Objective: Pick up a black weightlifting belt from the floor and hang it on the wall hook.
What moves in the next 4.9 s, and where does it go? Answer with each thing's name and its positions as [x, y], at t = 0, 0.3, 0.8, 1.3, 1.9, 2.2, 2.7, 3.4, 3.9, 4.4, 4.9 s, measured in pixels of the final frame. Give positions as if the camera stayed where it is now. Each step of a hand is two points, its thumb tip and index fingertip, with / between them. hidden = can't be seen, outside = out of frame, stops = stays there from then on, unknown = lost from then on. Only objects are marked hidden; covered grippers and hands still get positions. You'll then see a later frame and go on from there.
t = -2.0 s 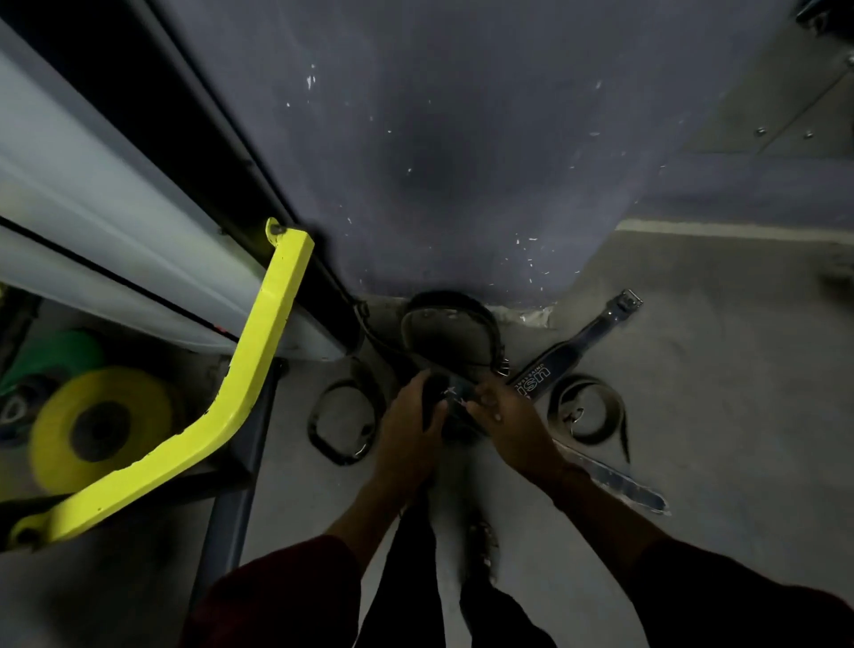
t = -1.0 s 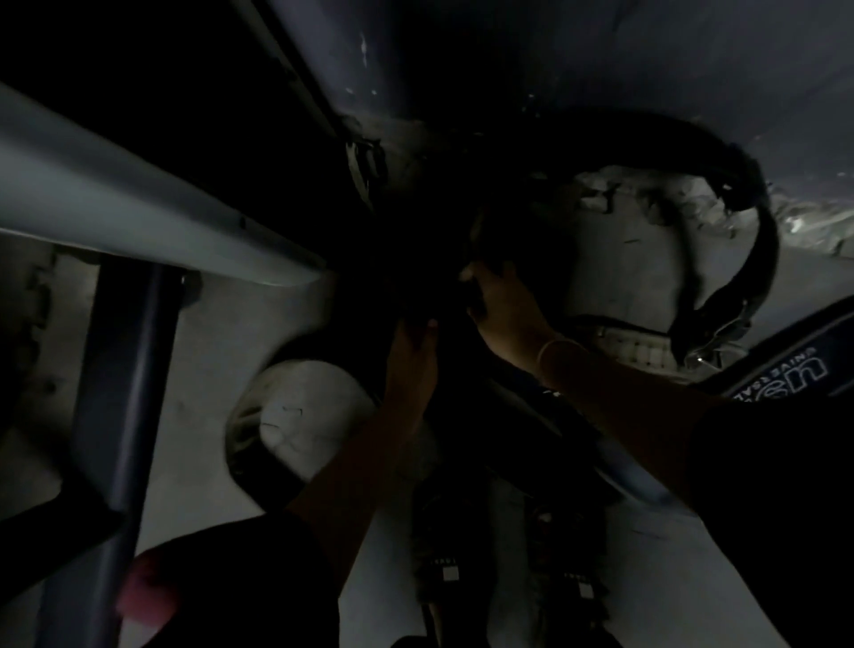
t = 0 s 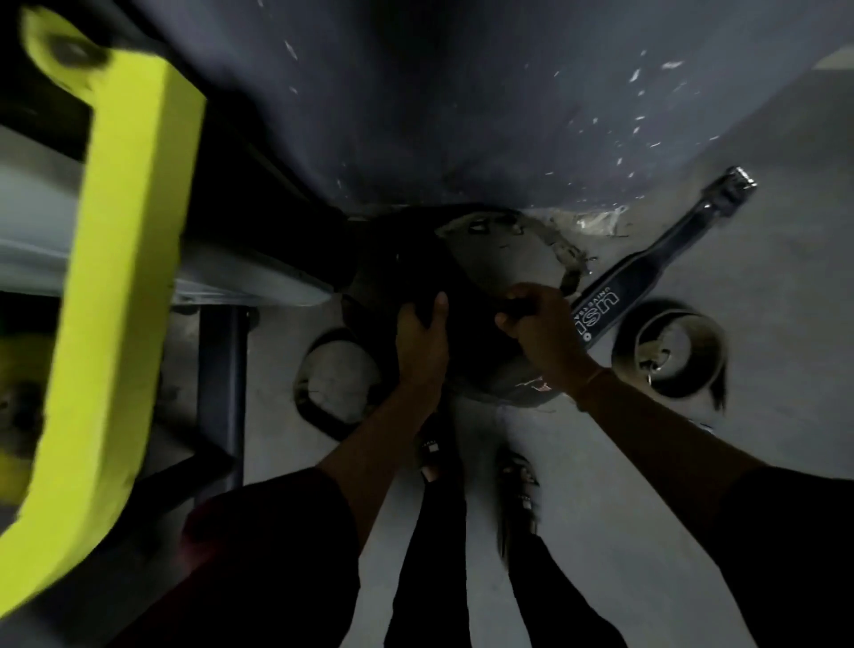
black leather weightlifting belt with red logo: [480, 354] [586, 388] hidden hidden hidden hidden hidden hidden hidden hidden hidden
left hand: [440, 292]/[432, 294] [585, 202]/[542, 196] unknown
right hand: [493, 316]/[501, 299] [677, 280]/[758, 302] unknown

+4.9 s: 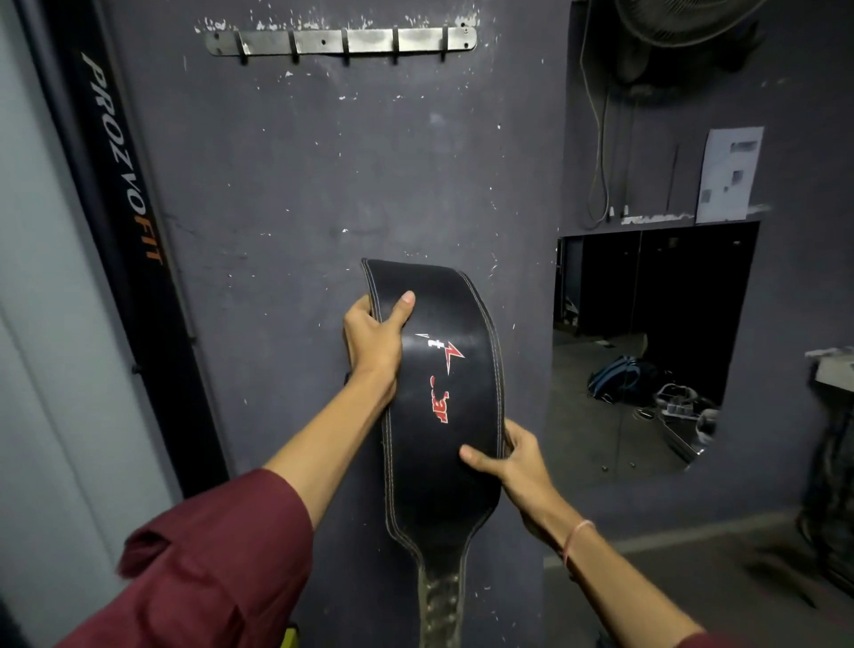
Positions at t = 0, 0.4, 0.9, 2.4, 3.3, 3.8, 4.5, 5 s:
black leather weightlifting belt with red logo: [443, 381] [438, 388] [450, 455] [436, 553] [486, 545] [479, 536] [449, 582] [414, 577]
left hand: [413, 293]/[406, 303] [400, 297]/[395, 293] [412, 269]/[408, 299] [427, 252]/[442, 260] [478, 409]/[444, 411] [456, 307]/[463, 318] [401, 231]/[417, 256] [387, 246]/[389, 241]
right hand: [459, 453]/[466, 418] [441, 331]/[448, 306] [448, 339]/[462, 301] [450, 323]/[446, 311] [466, 243]/[462, 249] [492, 270]/[489, 273] [451, 327]/[444, 327] [425, 322]/[420, 317]

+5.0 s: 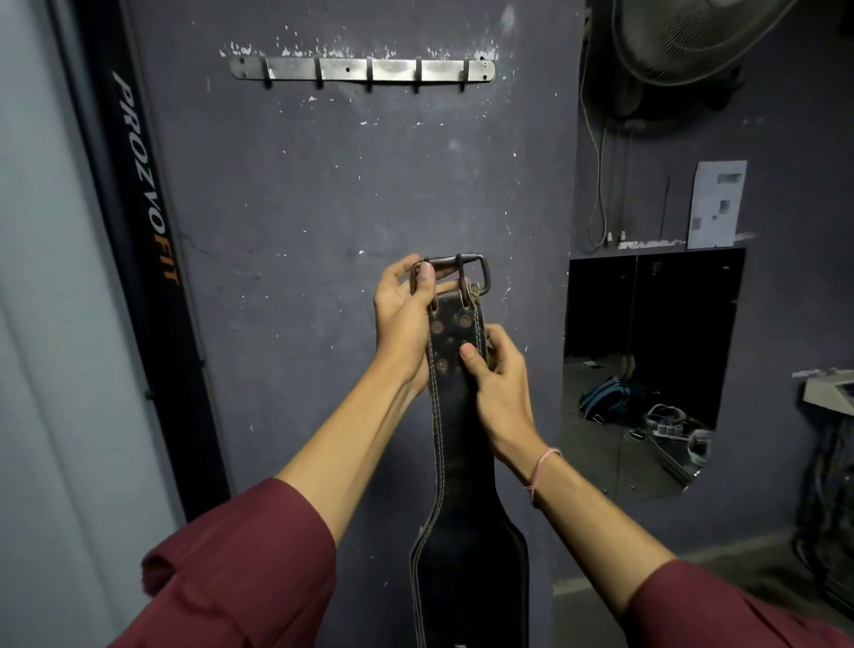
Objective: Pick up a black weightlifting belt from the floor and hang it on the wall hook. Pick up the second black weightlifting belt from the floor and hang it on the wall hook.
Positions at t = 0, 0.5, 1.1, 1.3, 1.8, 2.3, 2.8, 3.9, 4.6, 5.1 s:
black leather weightlifting belt with red logo: [470, 621] [449, 576] [502, 442] [507, 389] [471, 328] [455, 298] [472, 310] [472, 414] [567, 295] [567, 295]
left hand: [429, 270]/[429, 265] [431, 286]/[427, 261] [453, 211]/[459, 232] [459, 183]/[465, 206] [448, 53]/[450, 84] [445, 60]/[446, 87] [453, 135]/[452, 154] [471, 499]/[476, 506] outside outside
right hand: [464, 346]/[460, 342] [471, 307]/[465, 294] [501, 249]/[488, 246] [502, 209]/[489, 215] [492, 74]/[503, 94] [483, 81]/[495, 89] [490, 134]/[489, 164] [502, 522]/[504, 515] outside outside

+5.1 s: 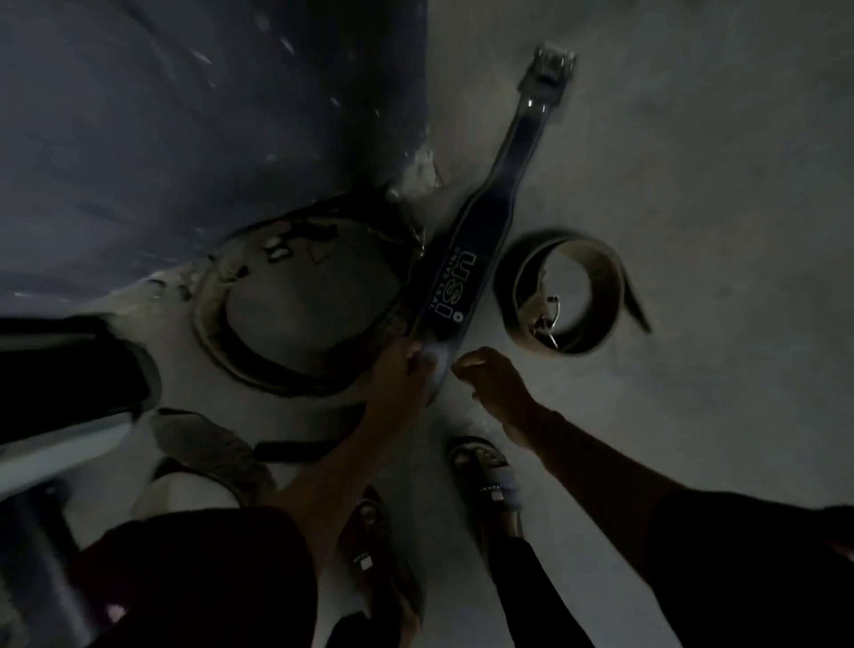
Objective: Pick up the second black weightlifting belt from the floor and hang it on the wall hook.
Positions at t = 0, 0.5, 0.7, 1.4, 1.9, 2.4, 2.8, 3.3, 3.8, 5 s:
black USI Universal weightlifting belt: [451, 294] [454, 296] [459, 297] [487, 252] hidden hidden hidden hidden hidden hidden
left hand: [444, 352]/[425, 368] [439, 334]/[406, 333] [434, 333]/[427, 332] [430, 321]/[420, 290] unknown
right hand: [454, 371]/[459, 372] [453, 315]/[463, 317] [459, 320]/[463, 314] [531, 316]/[528, 246] unknown

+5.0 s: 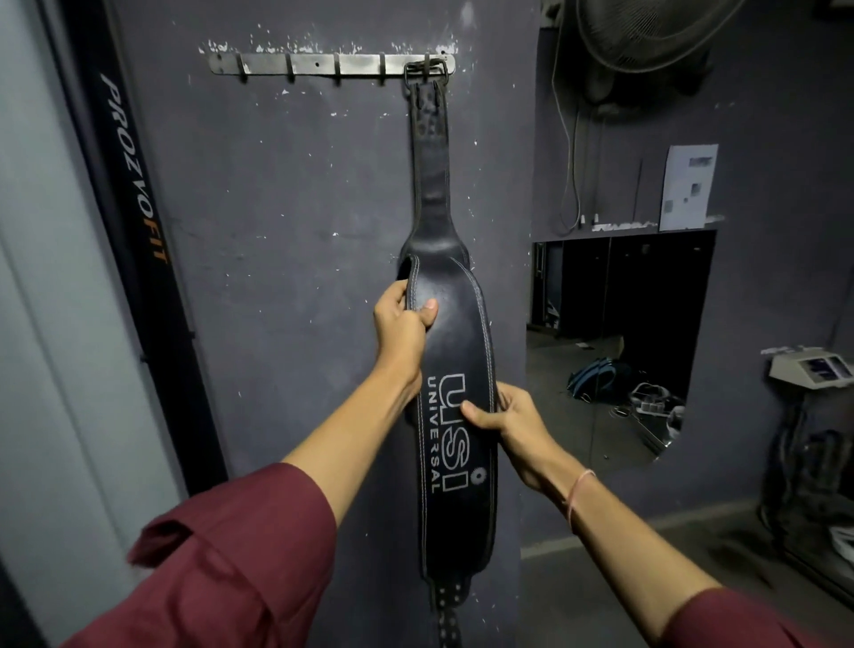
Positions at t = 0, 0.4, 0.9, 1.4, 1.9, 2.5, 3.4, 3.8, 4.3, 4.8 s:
black USI Universal weightlifting belt: [454, 448] [440, 454] [429, 476] [451, 512] [440, 514] [428, 515] [461, 566] [444, 550] [444, 574] [445, 594]
left hand: [435, 312]/[436, 291] [400, 292]/[409, 296] [396, 311]/[404, 335] [406, 291]/[416, 322] [406, 289]/[408, 300] [406, 306]/[402, 319] [412, 270]/[420, 271] [426, 253]/[435, 244] [400, 253]/[408, 258] [395, 262]/[405, 263]
right hand: [458, 408]/[454, 394] [431, 392]/[436, 368] [437, 318]/[433, 316] [441, 315]/[437, 326] [446, 414]/[441, 407] [414, 287]/[403, 283] [437, 334]/[425, 322] [444, 289]/[438, 286] [421, 313]/[427, 319] [428, 289]/[432, 300]

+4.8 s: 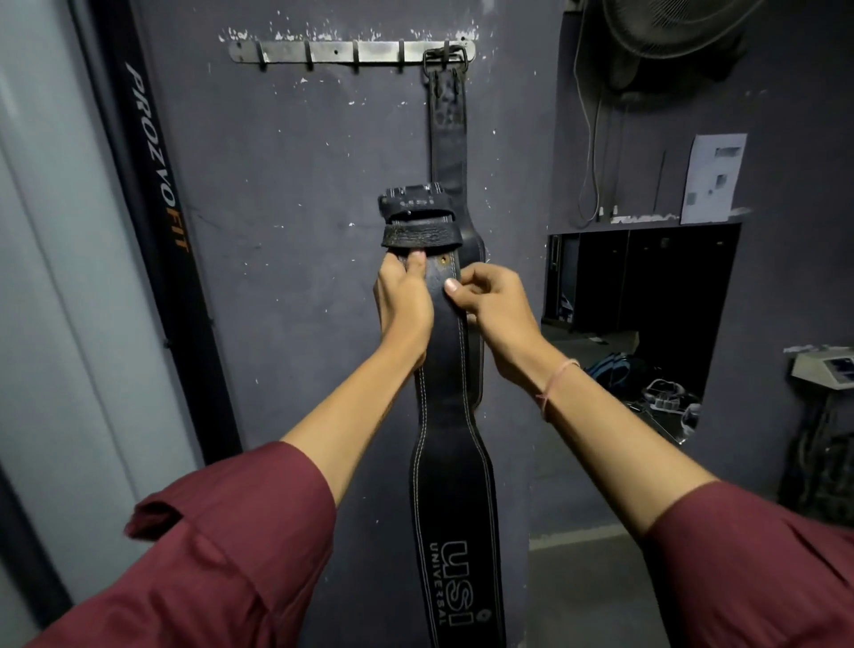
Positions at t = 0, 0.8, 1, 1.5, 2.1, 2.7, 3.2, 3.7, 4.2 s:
black USI Universal weightlifting belt: [458, 581] [484, 581] [492, 578] [469, 559] [424, 485] [416, 357] [414, 275] [406, 267] [407, 318]
left hand: [413, 254]/[423, 255] [418, 229]/[440, 250] [419, 229]/[430, 255] [443, 265]/[447, 259] [368, 216]/[392, 229] [365, 129]/[386, 143] [375, 46]/[385, 60] [374, 61]/[385, 80] [393, 138]/[388, 133]
right hand: [445, 281]/[450, 292] [473, 316]/[473, 323] [486, 279]/[481, 311] [495, 222]/[478, 252] [431, 213]/[422, 220] [425, 131]/[412, 141] [425, 55]/[420, 73] [422, 56]/[417, 74] [418, 156]/[424, 126]

